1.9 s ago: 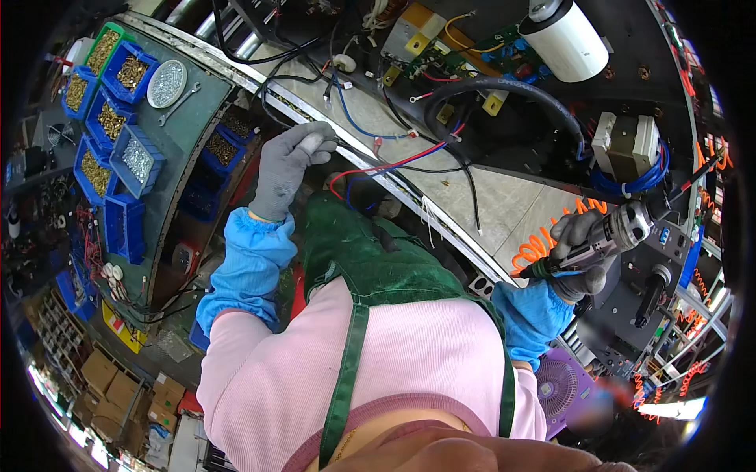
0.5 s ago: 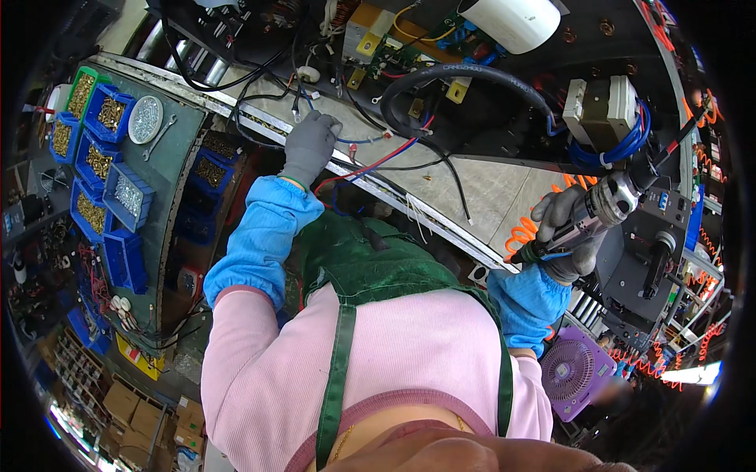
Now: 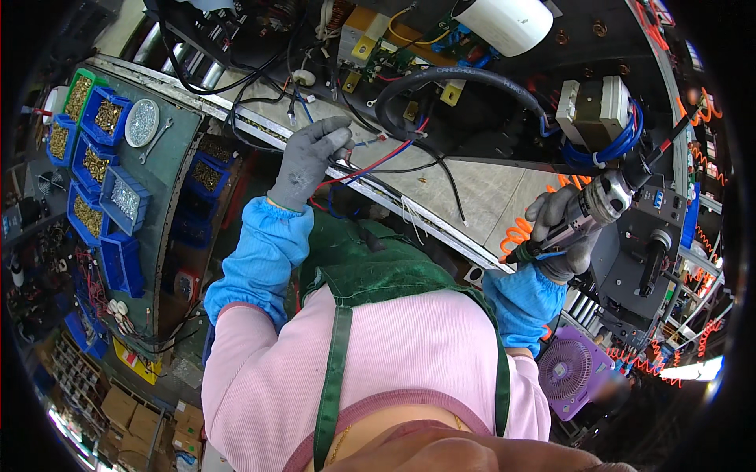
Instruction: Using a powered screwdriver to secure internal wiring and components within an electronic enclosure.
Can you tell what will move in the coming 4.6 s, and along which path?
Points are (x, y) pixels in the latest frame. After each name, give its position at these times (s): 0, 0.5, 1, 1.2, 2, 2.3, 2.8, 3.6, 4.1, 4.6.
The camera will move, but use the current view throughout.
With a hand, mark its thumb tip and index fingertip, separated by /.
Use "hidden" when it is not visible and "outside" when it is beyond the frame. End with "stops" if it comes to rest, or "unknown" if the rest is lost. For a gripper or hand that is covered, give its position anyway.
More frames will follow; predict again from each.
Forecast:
left hand: (341, 131)/(346, 125) (359, 137)/(358, 130) (375, 137)/(374, 135) (378, 139)/(370, 135) (534, 158)/(530, 142) (534, 167)/(531, 146) (538, 172)/(533, 151) (542, 162)/(535, 137) (537, 165)/(531, 138) (519, 178)/(528, 135)
right hand: (578, 264)/(576, 192) (575, 262)/(574, 190) (579, 264)/(576, 192) (579, 263)/(570, 192) (581, 267)/(577, 193) (581, 274)/(573, 198) (575, 287)/(573, 198) (580, 281)/(569, 202) (577, 285)/(571, 196) (574, 279)/(574, 186)

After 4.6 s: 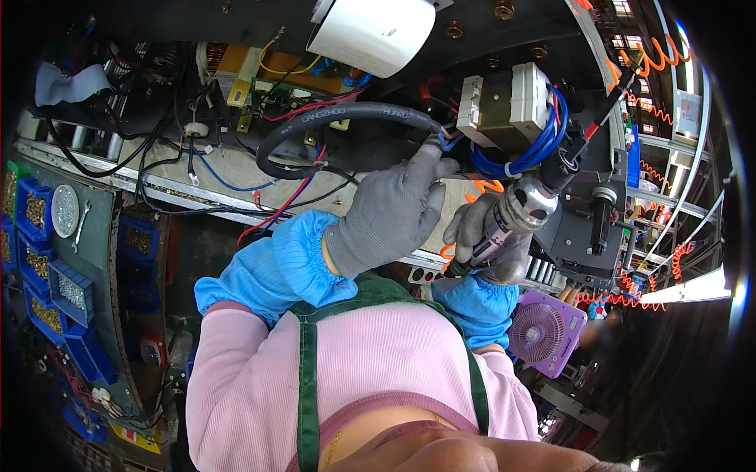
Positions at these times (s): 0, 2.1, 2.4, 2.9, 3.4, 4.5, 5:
silver and black pneumatic screwdriver: (520, 210) (512, 214) (513, 213) (511, 210) stops
left hand: (432, 190)/(435, 142) (425, 164)/(414, 144) (428, 165)/(418, 145) (433, 179)/(416, 147) (426, 166)/(411, 152) (422, 175)/(408, 149) (418, 170)/(406, 146)
right hand: (510, 288)/(496, 186) (519, 250)/(515, 187) (520, 251)/(514, 186) (520, 254)/(509, 181) (517, 253)/(507, 184) (517, 246)/(505, 186) (514, 237)/(510, 188)

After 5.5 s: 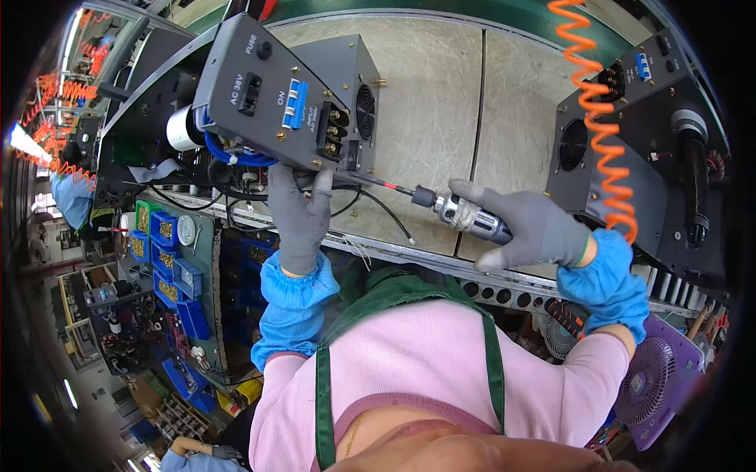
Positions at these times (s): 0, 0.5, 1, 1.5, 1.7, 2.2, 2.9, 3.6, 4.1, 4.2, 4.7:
silver and black pneumatic screwdriver: (457, 211) (430, 216) (431, 208) (423, 198) hidden hidden hidden (418, 197) (418, 197) (435, 194) (459, 193)
left hand: (330, 169)/(309, 165) (338, 176)/(317, 155) (270, 214)/(268, 201) (337, 191)/(319, 167) (335, 175)/(320, 158) (327, 172)/(317, 160) (349, 179)/(336, 165) (352, 203)/(343, 178) (199, 257)/(195, 252) (193, 268)/(190, 264) (177, 251)/(176, 251)
right hand: (486, 266)/(462, 186) (446, 230)/(447, 198) (443, 222)/(458, 191) (433, 214)/(438, 186) (385, 152)/(382, 119) (350, 167)/(331, 149) (340, 136)/(341, 82) (379, 136)/(386, 77) (419, 157)/(429, 124) (448, 180)/(453, 148) (470, 218)/(486, 204)

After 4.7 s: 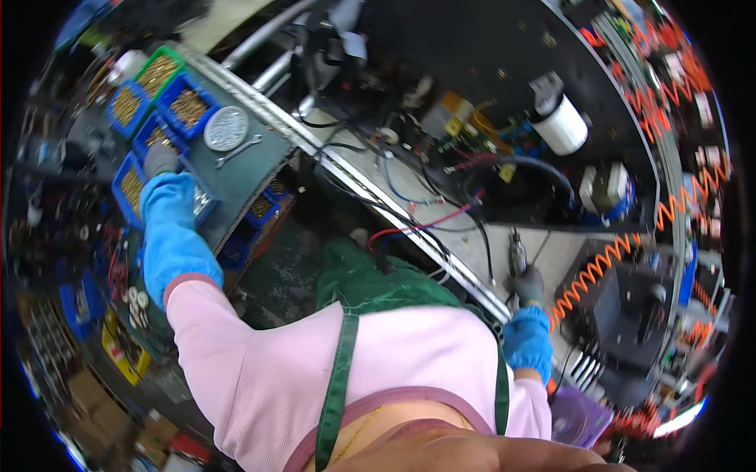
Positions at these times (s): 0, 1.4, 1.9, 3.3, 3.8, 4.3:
silver and black pneumatic screwdriver: (519, 258) (516, 259) (515, 258) (508, 294) (515, 297) (518, 298)
left hand: (167, 145)/(163, 144) (193, 182)/(186, 178) (190, 189)/(184, 188) (453, 241)/(457, 234) (473, 240)/(474, 234) (479, 237)/(481, 234)
right hand: (513, 278)/(523, 272) (510, 280)/(521, 271) (509, 279)/(520, 269) (508, 318)/(507, 298) (515, 326)/(513, 299) (516, 327)/(516, 297)

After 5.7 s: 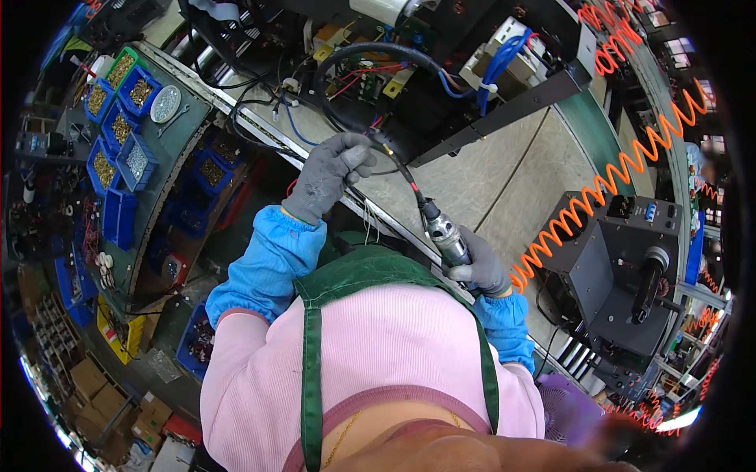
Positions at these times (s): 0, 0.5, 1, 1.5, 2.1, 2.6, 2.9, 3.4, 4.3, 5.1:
silver and black pneumatic screwdriver: (444, 237) (552, 239) (538, 188) (545, 179) (544, 189) (548, 191) (552, 193) (553, 195) (551, 191) (550, 187)
left hand: (363, 150)/(370, 143) (378, 148)/(388, 143) (440, 149)/(444, 149) (449, 160)/(455, 161) (452, 158)/(452, 155) (449, 155)/(452, 153) (441, 164)/(445, 157) (437, 174)/(446, 158) (441, 171)/(456, 160) (443, 169)/(456, 157)
right hand: (450, 276)/(442, 239) (529, 262)/(536, 191) (508, 230)/(490, 209) (513, 256)/(551, 132) (515, 278)/(493, 199) (534, 200)/(495, 215) (521, 203)/(482, 218) (520, 208)/(491, 222) (521, 273)/(501, 219) (529, 276)/(500, 202)

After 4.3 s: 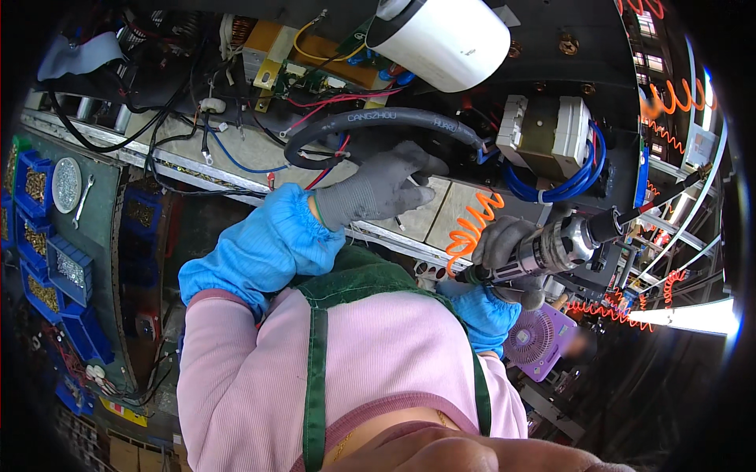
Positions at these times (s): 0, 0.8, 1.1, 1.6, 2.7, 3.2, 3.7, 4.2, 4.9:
left hand: (431, 195)/(438, 173) (431, 191)/(440, 172) (439, 184)/(440, 170) (439, 171)/(439, 169) (437, 170)/(433, 156) (435, 188)/(437, 166) (438, 183)/(442, 162) (436, 177)/(433, 155) (439, 175)/(442, 157)
right hand: (532, 318)/(513, 271) (537, 319)/(512, 258) (540, 316)/(513, 257) (539, 317)/(517, 250) (536, 325)/(510, 267) (536, 317)/(513, 271) (534, 319)/(511, 271) (534, 318)/(509, 268) (538, 317)/(505, 262)

